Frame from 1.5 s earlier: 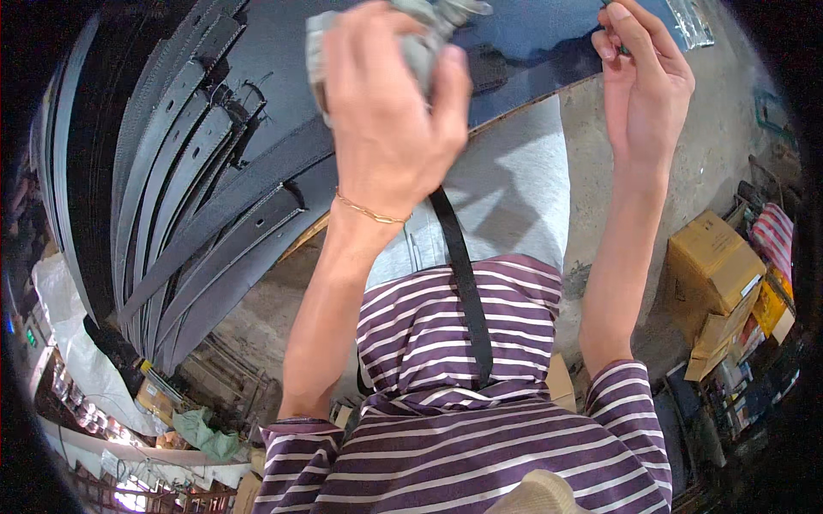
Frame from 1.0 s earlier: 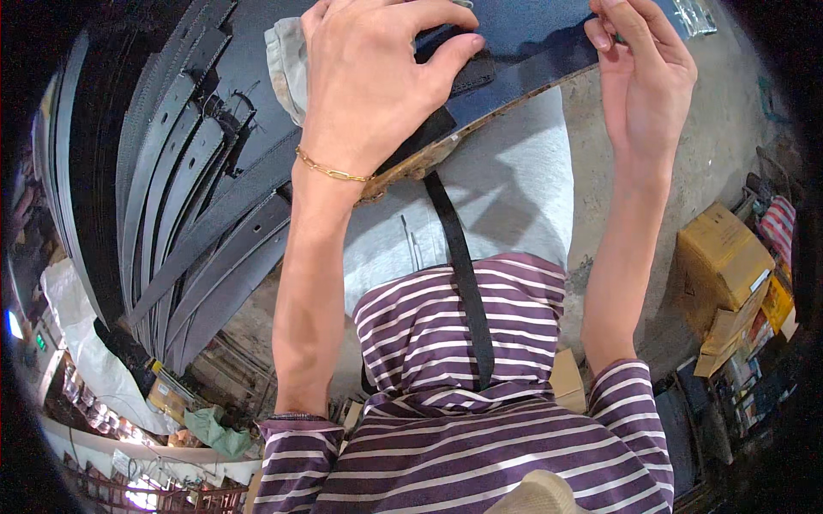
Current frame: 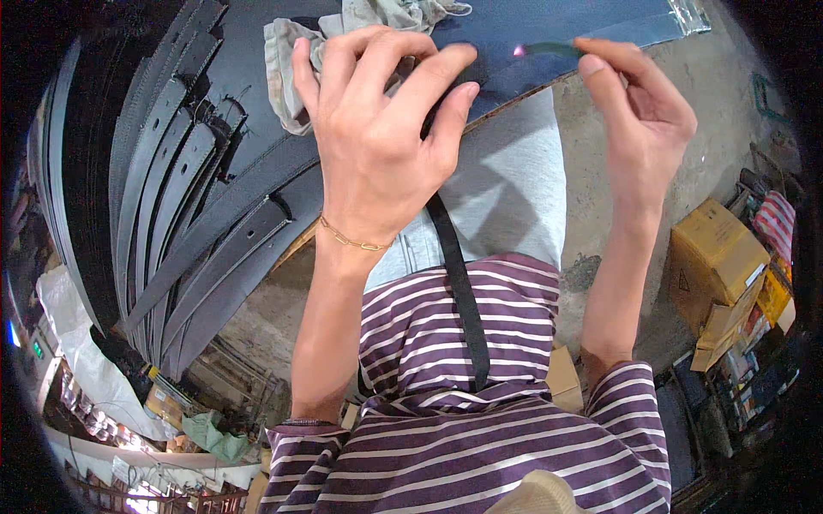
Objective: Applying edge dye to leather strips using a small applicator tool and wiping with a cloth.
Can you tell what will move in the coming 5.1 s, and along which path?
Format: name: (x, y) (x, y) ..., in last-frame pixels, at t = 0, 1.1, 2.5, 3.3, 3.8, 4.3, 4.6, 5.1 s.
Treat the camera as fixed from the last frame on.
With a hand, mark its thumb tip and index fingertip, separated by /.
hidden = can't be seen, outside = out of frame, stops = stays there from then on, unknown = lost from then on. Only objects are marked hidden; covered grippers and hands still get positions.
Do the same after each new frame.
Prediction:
grey wiping cloth: (321, 45) (321, 45) (479, 41) (268, 39) (268, 39) (308, 11) (658, 55) outside
curved green stick with glowing tip: (556, 49) (519, 73) (670, 9) (617, 104) (612, 68) (591, 38) (643, 109) (676, 182)
black stitched leather belt strip: (244, 195) (244, 195) (244, 195) (244, 195) (244, 195) (244, 195) (244, 195) (199, 196)
left hand: (459, 86)/(457, 62) (463, 87)/(465, 81) (454, 72)/(488, 26) (467, 87)/(469, 39) (397, 63)/(381, 25) (323, 33)/(295, 1) (615, 58)/(646, 51) (464, 59)/(440, 17)
right hand: (597, 58)/(594, 37) (554, 81)/(541, 60) outside (623, 120)/(617, 102) (620, 89)/(615, 72) (607, 65)/(617, 54) (673, 149)/(682, 143) (660, 191)/(661, 181)

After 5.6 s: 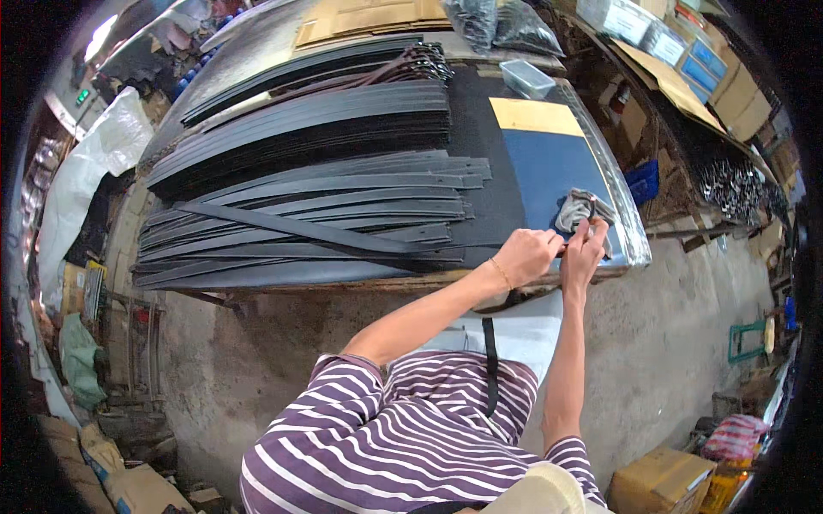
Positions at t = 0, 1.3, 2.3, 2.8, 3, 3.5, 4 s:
curved green stick with glowing tip: (592, 216) hidden hidden (530, 83) (511, 71) (494, 70) (526, 95)
black stitched leather belt strip: (337, 236) (311, 106) (306, 112) (309, 113) (310, 115) (299, 103) (314, 94)
left hand: (558, 252)/(552, 248) (129, 156)/(127, 134) (198, 148)/(191, 135) (237, 127)/(234, 122) (287, 119)/(285, 111) (266, 126)/(264, 119) (270, 115)/(270, 104)
right hand: (584, 219)/(585, 219) (584, 107)/(587, 111) (545, 100)/(544, 105) (525, 90)/(528, 95) (505, 77)/(513, 82) (488, 74)/(493, 79) (521, 100)/(522, 104)

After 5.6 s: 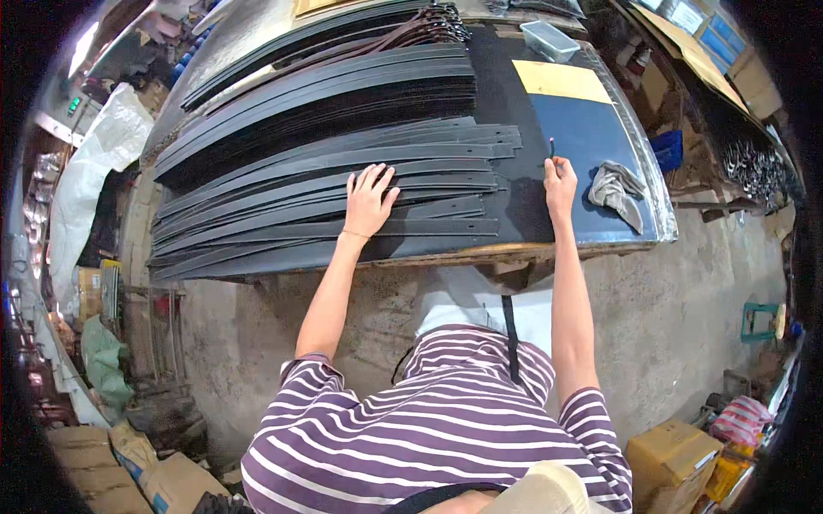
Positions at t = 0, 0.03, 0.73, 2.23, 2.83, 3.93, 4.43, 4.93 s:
curved green stick with glowing tip: (553, 150) (552, 152) (604, 188) (612, 191) (584, 197) (573, 208) (574, 206) (561, 212)
black stitched leather belt strip: (321, 200) (321, 200) (365, 211) (423, 212) (445, 211) stops
left hand: (394, 190)/(391, 168) (394, 190)/(391, 169) (433, 220)/(438, 207) (540, 223)/(539, 220) (548, 227)/(548, 221) (548, 226)/(544, 218) (543, 225)/(543, 221) (538, 224)/(541, 221)
right hand: (547, 158)/(547, 161) (547, 160)/(545, 163) (599, 191)/(597, 194) (613, 197)/(611, 192) (591, 203)/(588, 198) (581, 212)/(578, 205) (583, 209)/(580, 204) (570, 215)/(568, 209)

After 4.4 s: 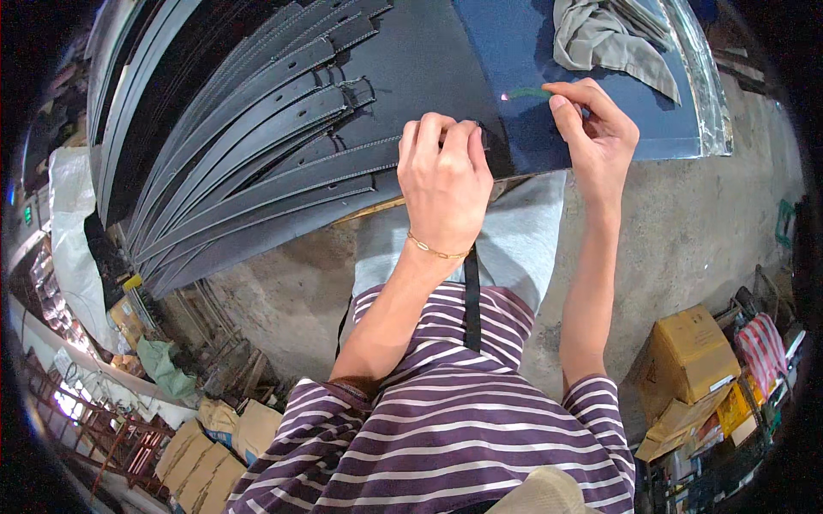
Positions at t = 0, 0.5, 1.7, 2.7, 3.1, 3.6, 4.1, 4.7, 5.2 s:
grey wiping cloth: (611, 36) (611, 36) (611, 36) (611, 36) (611, 36) (611, 36) (611, 36) (611, 36) (424, 68)
curved green stick with glowing tip: (532, 93) (505, 108) (496, 115) (497, 113) (512, 100) (506, 104) (496, 115) (637, 90) (663, 110)
left hand: (473, 135)/(471, 129) (466, 132)/(466, 130) (467, 135)/(468, 131) (467, 134)/(466, 131) (443, 132)/(436, 122) (472, 130)/(467, 125) unknown
right hand: (551, 97)/(545, 89) (525, 112)/(521, 100) (519, 117)/(515, 105) (518, 117)/(515, 103) (530, 107)/(526, 95) (527, 111)/(523, 99) (516, 118)/(512, 106) (641, 105)/(641, 83) (676, 118)/(673, 98)

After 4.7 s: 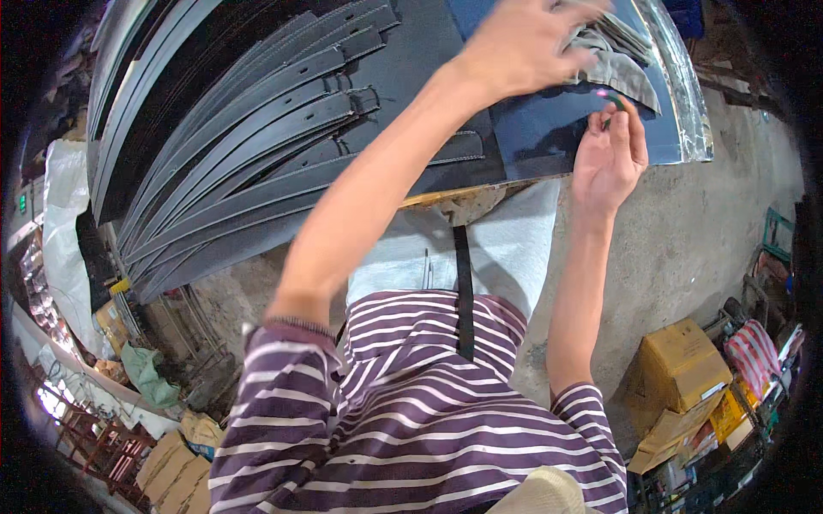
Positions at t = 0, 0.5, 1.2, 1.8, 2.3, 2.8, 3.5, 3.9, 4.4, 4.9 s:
grey wiping cloth: (615, 58) (422, 83) (412, 105) (412, 106) stops
curved green stick with glowing tip: (617, 100) (642, 117) (508, 117) stops
left hand: (590, 19)/(587, 3) (442, 139)/(454, 104) (399, 132)/(390, 98) (400, 136)/(391, 108) stops
right hand: (622, 113)/(621, 93) (654, 123)/(651, 106) (525, 118)/(520, 111) (527, 121)/(520, 113) (530, 120)/(523, 110) (527, 119)/(519, 113) (524, 121)/(517, 112) (527, 120)/(520, 111) stops

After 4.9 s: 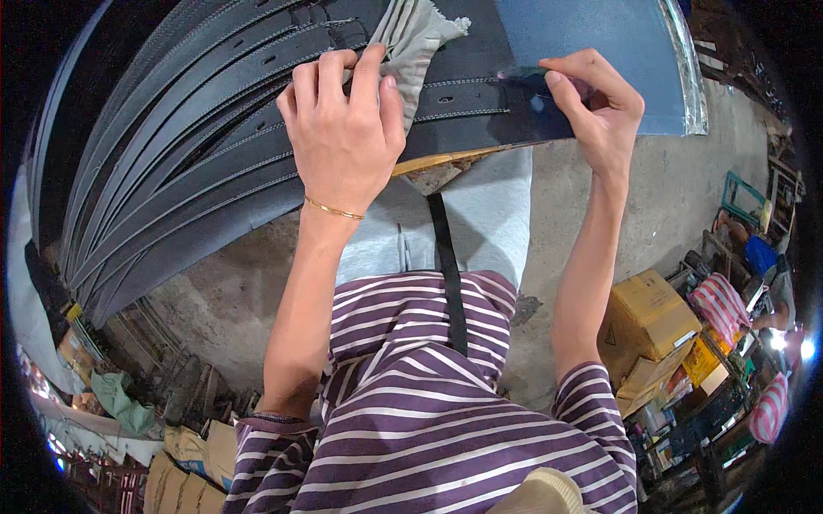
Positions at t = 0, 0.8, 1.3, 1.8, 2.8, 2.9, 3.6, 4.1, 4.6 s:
grey wiping cloth: (415, 48) (403, 51) (515, 83) (424, 59) (659, 118) (692, 158) (304, 26) stops
curved green stick with glowing tip: (527, 71) (550, 38) (593, 30) (677, 113) (609, 191) (604, 210) (631, 200) (635, 178) (667, 164)
left hand: (386, 82)/(380, 52) (377, 89)/(375, 62) (477, 113)/(489, 77) (399, 85)/(397, 51) (624, 129)/(641, 105) (671, 148)/(680, 144) (427, 110)/(464, 78) (434, 119)/(489, 84) (439, 117)/(476, 85)
right hand: (551, 74)/(544, 64) (569, 52)/(566, 39) (603, 47)/(606, 36) (658, 128)/(673, 115) (605, 202)/(606, 207) (599, 220)/(602, 218) (626, 216)/(630, 204) (631, 195)/(635, 179) (665, 187)/(670, 161)

